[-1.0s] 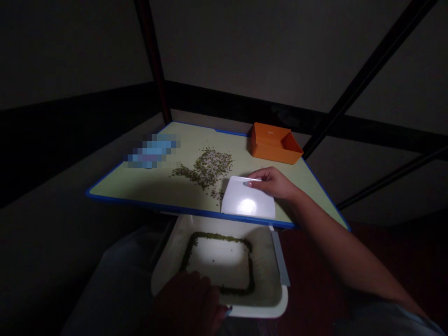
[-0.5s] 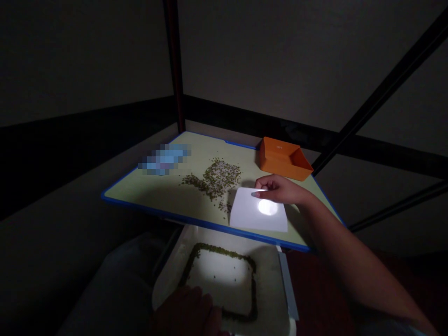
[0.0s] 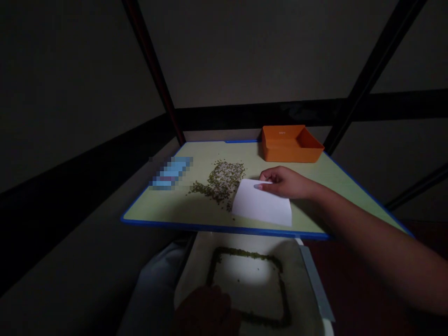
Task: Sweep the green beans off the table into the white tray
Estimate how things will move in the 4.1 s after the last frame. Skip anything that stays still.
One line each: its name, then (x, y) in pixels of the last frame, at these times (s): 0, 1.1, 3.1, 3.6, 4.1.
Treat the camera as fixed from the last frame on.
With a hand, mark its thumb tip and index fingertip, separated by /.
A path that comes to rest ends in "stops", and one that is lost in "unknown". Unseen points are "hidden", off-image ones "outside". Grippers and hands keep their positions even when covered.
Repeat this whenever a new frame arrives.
white sheet of paper: (262, 202) (274, 195) (273, 192) (279, 191) (271, 195)
right hand: (252, 190)/(264, 192) (266, 183)/(274, 183) (266, 179)/(278, 180) (270, 177)/(280, 178) (263, 182)/(272, 183)

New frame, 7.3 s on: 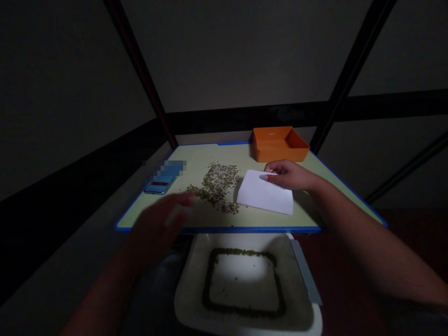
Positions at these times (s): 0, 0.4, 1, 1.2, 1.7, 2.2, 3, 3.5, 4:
white sheet of paper: (265, 192) (271, 189) (275, 191) (274, 193) (275, 192) (275, 191) (275, 189) (276, 190) (275, 196)
right hand: (257, 180)/(269, 182) (265, 178)/(277, 177) (268, 181)/(279, 180) (266, 181)/(277, 181) (267, 180)/(278, 181) (267, 180)/(278, 179) (268, 178)/(278, 178) (268, 180)/(279, 179) (267, 185)/(277, 185)

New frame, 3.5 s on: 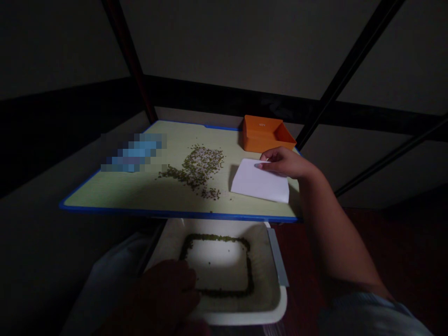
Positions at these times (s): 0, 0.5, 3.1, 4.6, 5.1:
white sheet of paper: (260, 181) (258, 186) (252, 178) (281, 155) (255, 171)
right hand: (254, 169)/(263, 170) (251, 175)/(261, 176) (251, 164)/(262, 168) (290, 146)/(293, 152) (255, 157)/(264, 163)

